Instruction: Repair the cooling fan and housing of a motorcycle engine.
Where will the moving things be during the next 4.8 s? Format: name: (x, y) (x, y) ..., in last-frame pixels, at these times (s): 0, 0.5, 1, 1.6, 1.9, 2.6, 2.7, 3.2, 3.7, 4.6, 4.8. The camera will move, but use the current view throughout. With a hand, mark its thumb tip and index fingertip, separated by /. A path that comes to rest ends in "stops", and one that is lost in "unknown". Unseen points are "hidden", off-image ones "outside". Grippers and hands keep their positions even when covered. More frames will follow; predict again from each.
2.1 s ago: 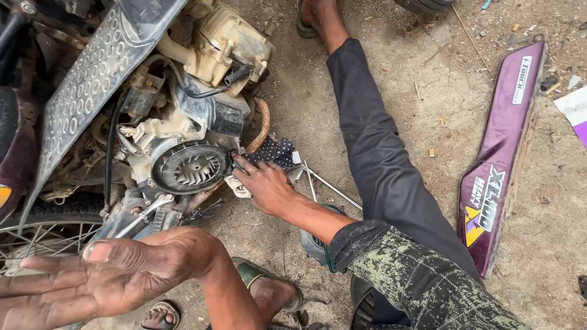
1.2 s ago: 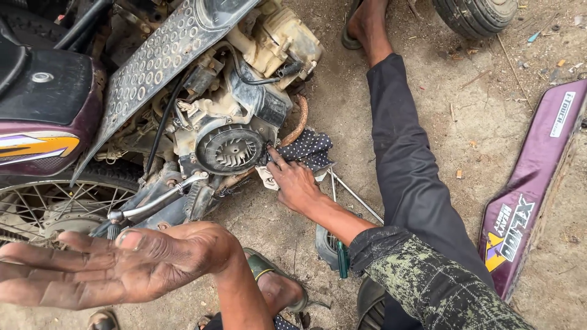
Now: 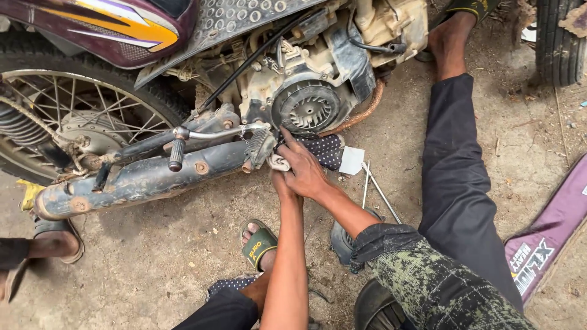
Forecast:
polka-dot and beige rag bundle: (307, 154) (341, 151) (344, 154) (341, 182) (338, 172) (314, 149) (313, 143) (317, 141) (325, 151) (350, 148) (357, 148)
left hand: (274, 157)/(284, 149) (321, 166)/(323, 158) (328, 167)/(323, 155) (330, 169)/(328, 170) (316, 158)/(314, 159) (302, 147)/(287, 135) (309, 147)/(287, 131) (322, 147)/(294, 127) (330, 160)/(329, 155) (346, 154)/(338, 156) (358, 152)/(348, 155)
right hand: (284, 168)/(284, 157) (328, 173)/(322, 158) (338, 175)/(334, 160) (330, 199)/(334, 192) (348, 185)/(363, 163) (326, 154)/(334, 149) (325, 154)/(328, 147) (326, 162)/(321, 144) (332, 168)/(327, 156) (376, 164)/(373, 157) (382, 162)/(378, 155)

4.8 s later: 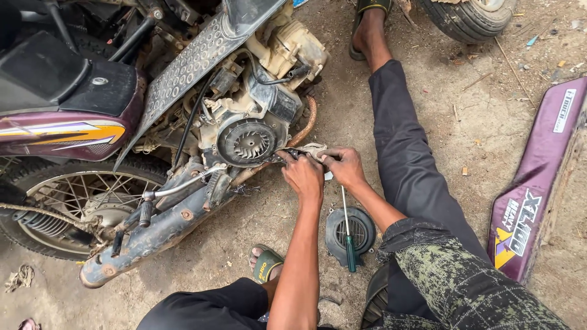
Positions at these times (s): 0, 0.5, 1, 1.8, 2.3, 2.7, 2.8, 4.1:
polka-dot and beige rag bundle: (302, 154) (303, 157) (305, 157) (297, 184) (285, 167) (269, 147) (272, 152) (262, 188)
left hand: (304, 157)/(301, 162) (293, 175)/(288, 173) (302, 176)/(289, 164) (289, 168)/(283, 164) (289, 165)/(285, 159) (281, 153)/(285, 146) (279, 155)/(283, 147) (284, 191)/(267, 185)
right hand: (322, 158)/(319, 154) (326, 159)/(322, 156) (304, 162)/(300, 161) (313, 177)/(313, 164) (298, 160)/(292, 147) (295, 146)/(278, 137) (297, 154)/(280, 145) (367, 179)/(366, 178)

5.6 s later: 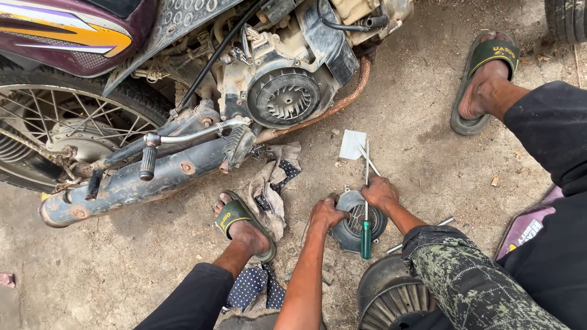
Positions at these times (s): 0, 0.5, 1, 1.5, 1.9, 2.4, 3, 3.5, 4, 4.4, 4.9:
round grey slotted fan cover: (358, 221) (356, 221) (332, 163) (336, 152) (333, 166) (333, 144) (309, 115) (287, 106) (293, 131) (286, 162) (307, 175)
green-handled screwdriver: (366, 202) (407, 203) (414, 220) stops
left hand: (350, 219)/(337, 201) (348, 222)/(340, 200) (320, 179)/(314, 163) (306, 168)/(306, 159) (307, 163)/(302, 149) (314, 152)/(304, 130) (305, 145)/(286, 130) (281, 143)/(272, 136) (249, 157)/(268, 129) (238, 164)/(277, 141) (277, 166)/(308, 150)
right hand: (366, 192)/(368, 186) (401, 185)/(402, 180) (367, 152)/(367, 148) (359, 155)/(356, 146) (352, 160)/(353, 142) (346, 138)/(345, 119) (341, 108)/(366, 76) (319, 126)/(335, 106) (325, 142)/(333, 131) (334, 188)/(328, 185) (337, 202)/(333, 193)

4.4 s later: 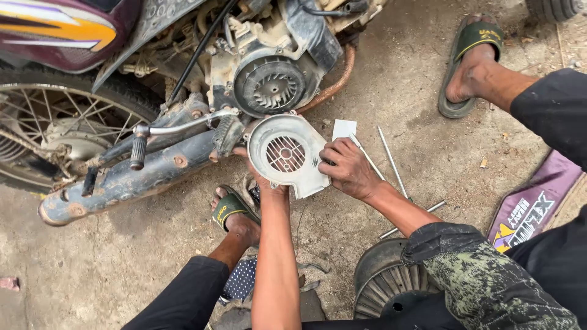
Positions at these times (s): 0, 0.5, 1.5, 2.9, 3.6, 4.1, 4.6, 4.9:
round grey slotted fan cover: (287, 155) (313, 166) (298, 185) (308, 176) (308, 179) (309, 179) (298, 166) (295, 165)
green-handled screwdriver: (401, 183) (401, 183) (401, 183) (393, 162) (370, 173) (391, 160) (380, 174) (399, 179)
left hand: (239, 154)/(275, 131) (276, 155)/(306, 139) (275, 171)/(289, 168) (283, 162)/(298, 157) (280, 161)/(301, 160) (275, 159)/(296, 156) (272, 147)/(301, 134) (264, 151)/(292, 137)
right hand: (332, 174)/(326, 170) (337, 189)/(332, 180) (345, 143)/(349, 143) (338, 155)/(329, 156) (315, 159)/(308, 156) (320, 149)/(313, 146) (321, 179)/(315, 177) (330, 177)/(327, 177)

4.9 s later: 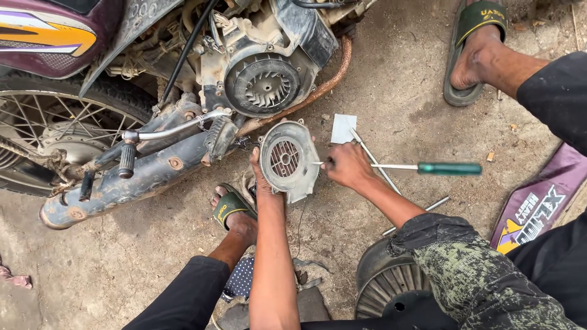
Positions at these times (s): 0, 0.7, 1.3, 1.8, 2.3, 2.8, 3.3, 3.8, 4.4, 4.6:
round grey slotted fan cover: (289, 160) (319, 167) (320, 153) (321, 148) (313, 135) (310, 133) (301, 134) (303, 139) (309, 140) (313, 146)
green-handled screwdriver: (397, 167) (400, 168) (406, 172) (403, 178) (386, 166) (393, 178) (387, 187) (387, 178) (370, 187) (374, 178)
left hand: (255, 149)/(284, 131) (313, 151)/(317, 138) (296, 136)/(293, 127) (300, 138)/(297, 135) (295, 131)/(291, 117) (286, 134)/(280, 123) (281, 135)/(276, 123) (278, 139)/(273, 130) (268, 141)/(280, 137) (273, 143)/(285, 139)
right hand: (326, 170)/(323, 169) (335, 167)/(335, 164) (343, 154)/(337, 152) (348, 151)/(336, 143) (341, 144)/(335, 134) (347, 159)/(330, 148) (341, 171)/(334, 166) (334, 166)/(322, 153) (315, 173)/(304, 161) (319, 159)/(309, 152)

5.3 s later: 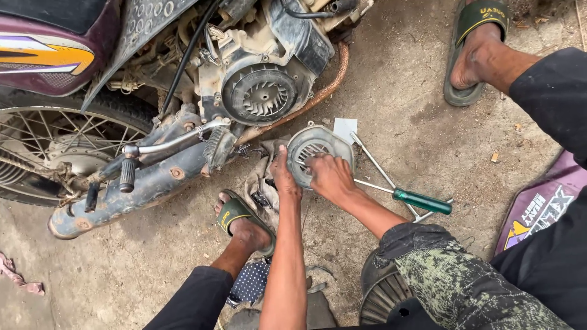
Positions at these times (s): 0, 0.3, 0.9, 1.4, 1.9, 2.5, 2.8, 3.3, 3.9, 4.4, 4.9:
round grey slotted fan cover: (317, 156) (310, 159) (318, 151) (319, 156) (320, 158) (320, 152) (311, 139) (319, 134) stops
green-handled screwdriver: (376, 187) (387, 165) (387, 143) (385, 149) (395, 146) (394, 148) (410, 168) (414, 179) (401, 188) (392, 192) (407, 177)
left hand: (282, 149)/(289, 152) (277, 144)/(288, 146) (282, 139)/(293, 138) (281, 136)/(298, 123) (284, 138)/(304, 130) (286, 134)/(302, 121) (286, 135)/(283, 114) (303, 134)/(299, 118) (298, 133)/(301, 125) stops
right hand: (327, 171)/(311, 160) (336, 158)/(317, 146) (324, 156)/(310, 150) (333, 160)/(314, 159) (336, 150)/(320, 148) (333, 152)/(314, 146) (345, 164)/(331, 159) (359, 164)/(341, 155) (347, 161)/(338, 151) (340, 167)/(332, 161) (354, 151)/(343, 146)

